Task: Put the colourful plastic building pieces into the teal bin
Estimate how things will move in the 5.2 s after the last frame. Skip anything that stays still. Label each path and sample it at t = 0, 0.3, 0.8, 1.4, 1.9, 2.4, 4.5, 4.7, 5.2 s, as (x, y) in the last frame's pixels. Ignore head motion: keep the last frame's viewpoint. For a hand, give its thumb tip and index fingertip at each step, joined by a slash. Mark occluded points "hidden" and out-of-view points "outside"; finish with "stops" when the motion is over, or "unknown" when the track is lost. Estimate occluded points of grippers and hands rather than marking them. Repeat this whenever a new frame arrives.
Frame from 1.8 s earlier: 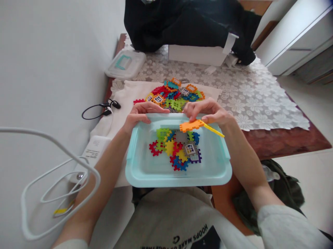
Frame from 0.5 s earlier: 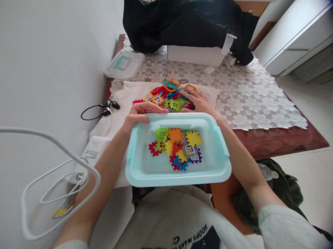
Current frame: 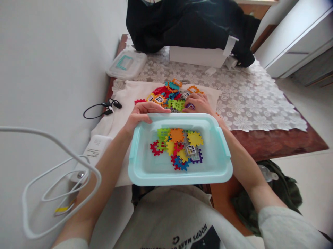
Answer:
purple and grey window pieces: (190, 107) (190, 104) (191, 105) (203, 96) (194, 112) (192, 121) (187, 140) stops
lime and purple window pieces: hidden hidden hidden hidden (181, 104) (181, 104) hidden (189, 96) (186, 102)
right hand: (182, 109)/(184, 109) (182, 106)/(184, 106) (184, 108)/(184, 105) (207, 88)/(198, 84) (198, 103)/(190, 103) (200, 109)/(188, 111) unknown

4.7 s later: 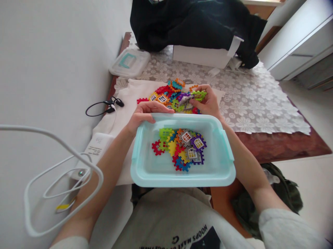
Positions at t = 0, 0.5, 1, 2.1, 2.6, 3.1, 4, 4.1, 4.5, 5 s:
lime and purple window pieces: (193, 96) (189, 102) (195, 99) (193, 137) (196, 142) stops
grey square piece: hidden hidden hidden hidden (185, 110) (186, 109) (187, 107) (187, 106) (191, 95) (193, 124)
right hand: (189, 102)/(194, 93) (188, 104)/(186, 100) (191, 97)/(189, 95) (215, 92)/(189, 103) (180, 116)/(176, 111) (181, 115)/(178, 106) (184, 112)/(181, 102) (183, 111)/(181, 101) (187, 100)/(192, 96) (223, 107)/(195, 109)

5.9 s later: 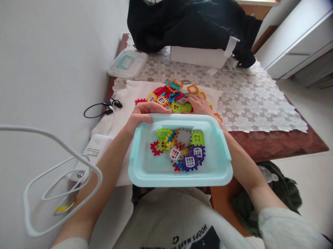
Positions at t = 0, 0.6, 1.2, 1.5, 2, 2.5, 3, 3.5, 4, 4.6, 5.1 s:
bunch of lime and grey window pieces: (182, 107) (182, 106) (185, 103) (190, 90) (195, 107) (201, 131) (197, 132) (195, 143) stops
right hand: (181, 112)/(182, 105) (179, 111)/(180, 107) (184, 104)/(187, 102) (198, 92)/(196, 91) unknown

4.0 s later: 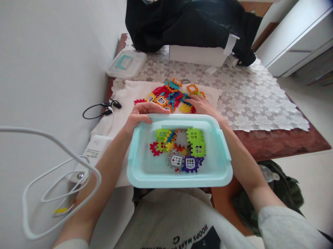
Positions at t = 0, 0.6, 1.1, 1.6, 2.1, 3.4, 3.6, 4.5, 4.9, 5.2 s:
blue window piece: (186, 99) (188, 103) (187, 94) (184, 143) (178, 151) (179, 150) (179, 150) (182, 146) (179, 149) (178, 151)
lime and yellow pieces: hidden hidden (189, 102) (189, 102) (196, 103) (193, 104) (194, 101) (195, 137) (193, 141) (192, 143)
right hand: (184, 113)/(183, 101) (188, 107)/(186, 103) (199, 97)/(196, 95) (189, 98)/(189, 92) (192, 107)/(191, 102) (189, 108)/(187, 103) (188, 104)/(189, 98) (193, 97)/(188, 91) (194, 106)/(192, 102) (194, 103)/(195, 98)

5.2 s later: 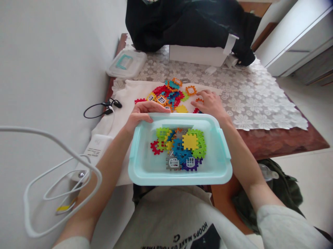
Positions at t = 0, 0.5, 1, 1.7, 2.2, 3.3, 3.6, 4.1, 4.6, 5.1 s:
orange window and lime pieces: (199, 102) (200, 104) (195, 98) (196, 110) (181, 151) (180, 152) (180, 153) (181, 152) (181, 152) (180, 161)
bunch of yellow, red and purple pieces: hidden hidden hidden hidden (193, 110) (207, 102) (215, 110) (212, 117) (199, 130) (191, 144)
right hand: (193, 103)/(194, 97) (196, 111)/(197, 103) (195, 100)/(190, 93) (200, 113)/(191, 105) (188, 116)/(185, 102) (211, 82)/(200, 96) (256, 80)/(224, 108) (241, 87)/(216, 112) (228, 112)/(206, 124) (183, 116)/(179, 105)

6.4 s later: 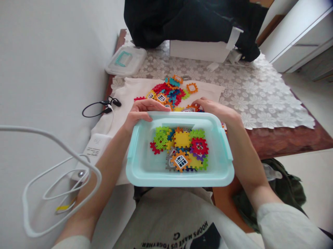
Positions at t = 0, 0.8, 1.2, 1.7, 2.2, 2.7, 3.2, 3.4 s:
bunch of yellow, red and purple pieces: (191, 143) (190, 144) (190, 144) (191, 145) (190, 144) (198, 148) stops
bunch of grey, orange, red and blue pieces: (193, 109) (190, 109) (190, 108) (191, 103) (221, 87) (179, 140) stops
right hand: (194, 117)/(191, 108) (189, 118)/(185, 112) (186, 117)/(184, 113) (188, 103)/(187, 97) (225, 81)/(218, 71) (220, 90)/(199, 99) (201, 120)/(198, 118) (202, 122)/(198, 119)

